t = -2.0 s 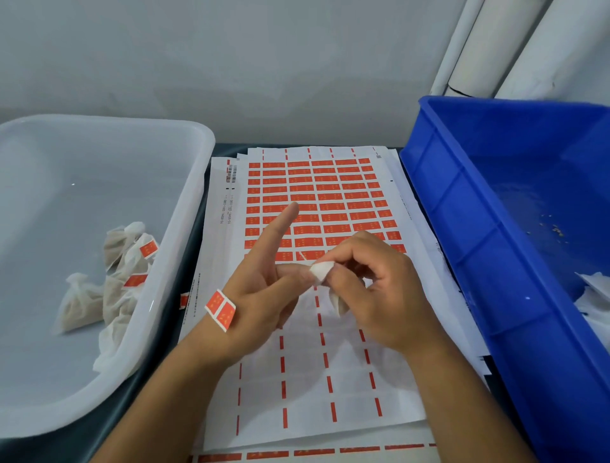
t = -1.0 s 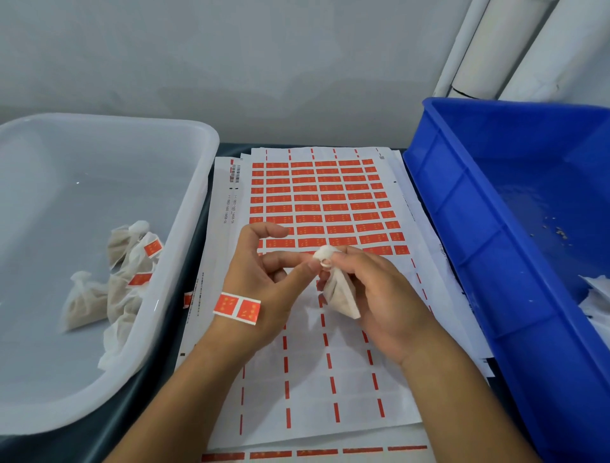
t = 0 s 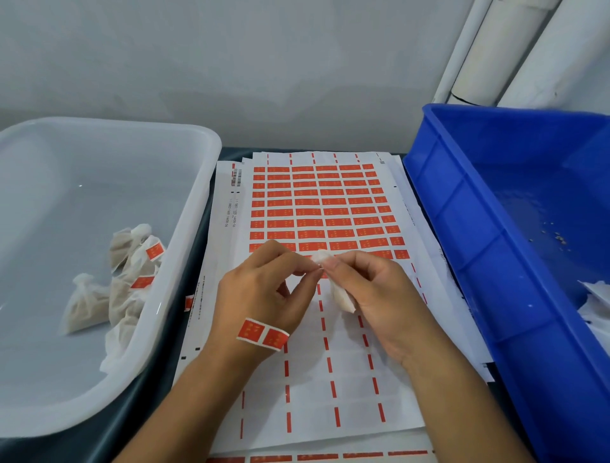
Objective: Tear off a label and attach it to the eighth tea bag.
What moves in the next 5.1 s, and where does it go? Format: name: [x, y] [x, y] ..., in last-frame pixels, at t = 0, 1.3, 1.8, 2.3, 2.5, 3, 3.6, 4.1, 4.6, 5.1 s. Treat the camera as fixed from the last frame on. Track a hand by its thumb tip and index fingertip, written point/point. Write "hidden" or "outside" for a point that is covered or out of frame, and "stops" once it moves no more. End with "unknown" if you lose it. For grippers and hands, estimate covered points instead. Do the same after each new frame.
white tea bag (eighth): [337, 286] hidden hidden [311, 316] [311, 312] [312, 314] [313, 313] [309, 298] [290, 284] [283, 283]
red and white label (eighth): [263, 335] hidden [251, 322] [306, 258] [343, 241] [315, 264] [310, 263] [327, 256] [325, 254] [321, 254]
right hand: [327, 255]/[320, 262] [280, 322]/[284, 284] [259, 322]/[261, 294] [319, 260]/[333, 252] [360, 238]/[364, 226] [322, 260]/[339, 247] [322, 259]/[323, 254] [342, 246]/[346, 247] [338, 247]/[339, 250] [324, 250]/[334, 228]

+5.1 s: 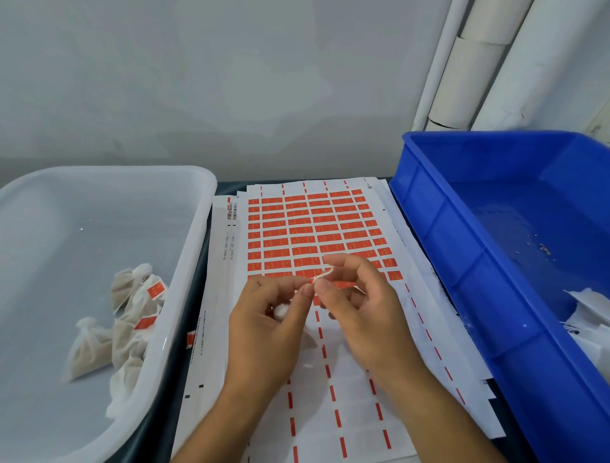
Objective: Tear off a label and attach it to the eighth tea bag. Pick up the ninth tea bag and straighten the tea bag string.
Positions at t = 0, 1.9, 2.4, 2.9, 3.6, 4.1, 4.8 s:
white tea bag (eighth): [282, 312] [117, 325] stops
red and white label (eighth): [317, 281] [138, 324] stops
white tea bag (ninth): hidden hidden hidden hidden [597, 319] [447, 195] [307, 302]
left hand: [311, 286]/[311, 280] [327, 316]/[297, 268] [322, 320]/[293, 281] [322, 321]/[294, 283] [319, 320]/[293, 281] [316, 297]/[291, 267] [306, 283]/[293, 264]
right hand: [318, 279]/[326, 258] [308, 196]/[308, 197] [572, 330]/[573, 320] outside/[607, 323] [597, 328]/outside [445, 152]/[460, 184] [317, 265]/[312, 257]

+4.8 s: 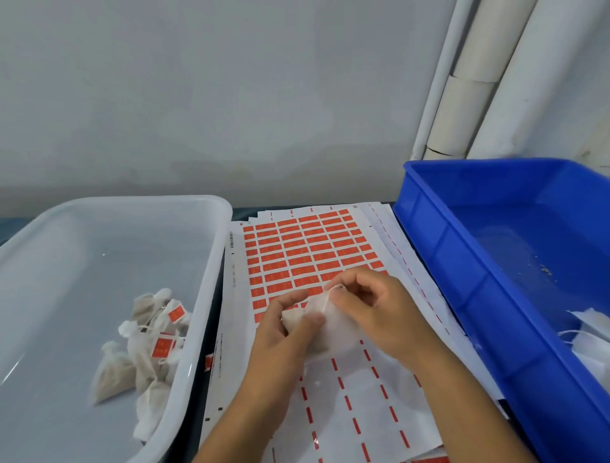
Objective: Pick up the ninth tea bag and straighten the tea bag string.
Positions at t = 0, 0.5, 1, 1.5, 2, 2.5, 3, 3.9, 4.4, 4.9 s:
white tea bag (ninth): [322, 325] [331, 323] [333, 333] [334, 331] [354, 328] [290, 302] [303, 300] [335, 360] [313, 349] [316, 339]
left hand: [321, 306]/[308, 289] [362, 335]/[343, 299] [364, 354]/[338, 335] [346, 344]/[346, 327] [326, 309]/[352, 339] [291, 300]/[311, 298] [289, 304]/[313, 312] [328, 326]/[347, 364] [310, 307]/[330, 335] [285, 292]/[319, 312]
right hand: [330, 289]/[325, 282] [352, 291]/[344, 278] [382, 269]/[372, 268] [384, 273]/[367, 270] [367, 282]/[347, 278] [312, 333]/[299, 324] [333, 309]/[321, 319] [328, 319]/[311, 304] [319, 339]/[317, 327] [311, 350]/[304, 315]

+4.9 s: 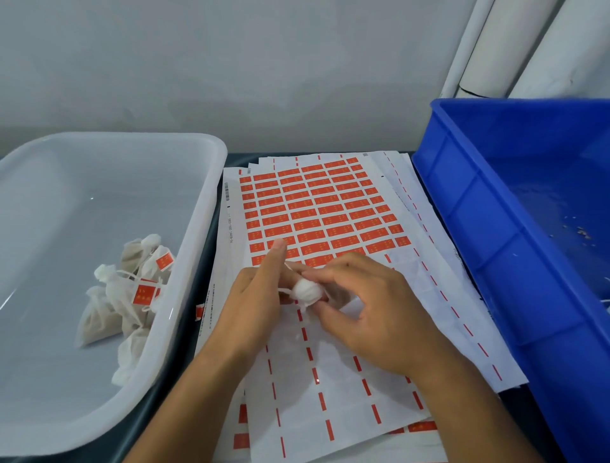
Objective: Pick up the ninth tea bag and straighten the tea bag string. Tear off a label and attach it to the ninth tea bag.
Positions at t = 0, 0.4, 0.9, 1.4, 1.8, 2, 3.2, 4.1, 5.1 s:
white tea bag (ninth): [313, 294] [337, 280] [337, 273] [342, 284] [340, 289] [339, 288] [332, 283] [343, 260] [387, 236]
left hand: [278, 240]/[318, 265] [338, 267]/[353, 274] [334, 271]/[344, 266] [326, 260]/[336, 268] [325, 262]/[327, 268] [325, 262]/[320, 265] [304, 256]/[310, 265] [267, 234]/[261, 230] [305, 282]/[270, 237]
right hand: [307, 306]/[301, 268] [338, 265]/[329, 258] [337, 257]/[326, 253] [343, 255]/[328, 249] [342, 260]/[317, 256] [337, 261]/[315, 258] [323, 275]/[324, 261] [329, 254]/[339, 253] [385, 234]/[398, 224]

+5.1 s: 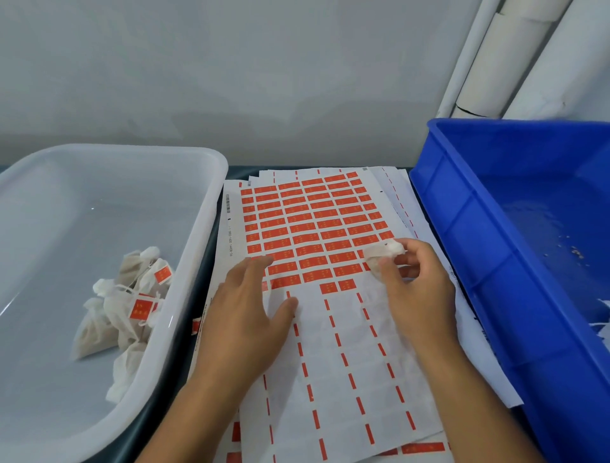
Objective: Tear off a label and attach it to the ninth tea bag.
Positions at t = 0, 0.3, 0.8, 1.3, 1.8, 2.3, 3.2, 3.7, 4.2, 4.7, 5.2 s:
white tea bag (ninth): [383, 254] [390, 251] [400, 261] stops
red and white label (ninth): [337, 286] [337, 286] [337, 286] [337, 286] [337, 286] [337, 286] [337, 286] [337, 286] [337, 286] [319, 285] [321, 285]
left hand: [302, 297]/[269, 252] [330, 308]/[295, 254] [343, 317]/[295, 254] [307, 297]/[266, 249] [279, 266]/[243, 243] [302, 283]/[307, 267] [306, 282]/[288, 262] [307, 263]/[324, 267] [306, 296]/[306, 282] [313, 286]/[302, 272] [316, 290]/[296, 264]
right hand: [381, 252]/[394, 242] [379, 254]/[395, 240] [327, 293]/[339, 265] [324, 305]/[337, 261] [337, 293]/[345, 262] [336, 288]/[343, 264] [331, 281]/[334, 264] [328, 287]/[335, 262] [315, 299]/[317, 268] [317, 300]/[324, 275] [319, 298]/[321, 274]

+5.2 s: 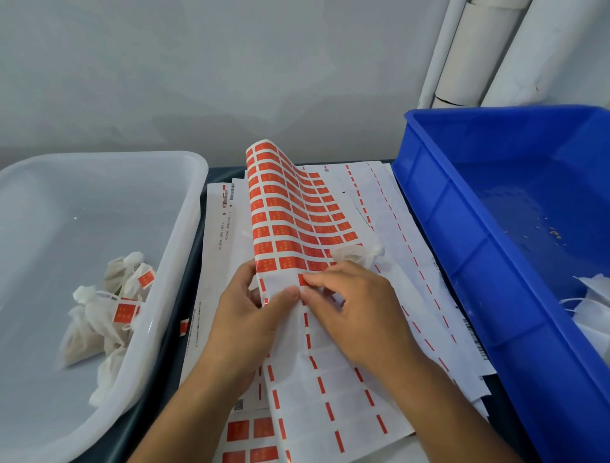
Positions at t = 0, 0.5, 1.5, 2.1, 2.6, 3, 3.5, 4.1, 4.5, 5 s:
white tea bag (ninth): [356, 254] [356, 254] [356, 254] [356, 254] [356, 254] [356, 254] [356, 254] [352, 248] [265, 292] [265, 314]
red and white label (ninth): [304, 280] [304, 280] [307, 280] [326, 271] [339, 256] [367, 242] [373, 228] [331, 258] [325, 290] [318, 312]
sheet of red labels: [311, 271] [311, 272] [313, 273] [315, 271] [305, 265] [304, 275] stops
left hand: [298, 284]/[278, 260] [304, 283]/[281, 253] [303, 282]/[275, 255] [284, 262]/[302, 260] [257, 254]/[219, 234] [262, 279]/[228, 242] [260, 292]/[233, 247] [295, 289]/[276, 249] [273, 264]/[285, 256] [300, 289]/[297, 277]
right hand: [300, 292]/[304, 269] [302, 291]/[302, 278] [308, 282]/[312, 278] [335, 258]/[335, 263] [354, 246]/[345, 256] [374, 234]/[373, 240] [370, 232]/[381, 219] [327, 269]/[328, 252] [318, 289]/[310, 277] [308, 314]/[298, 306]

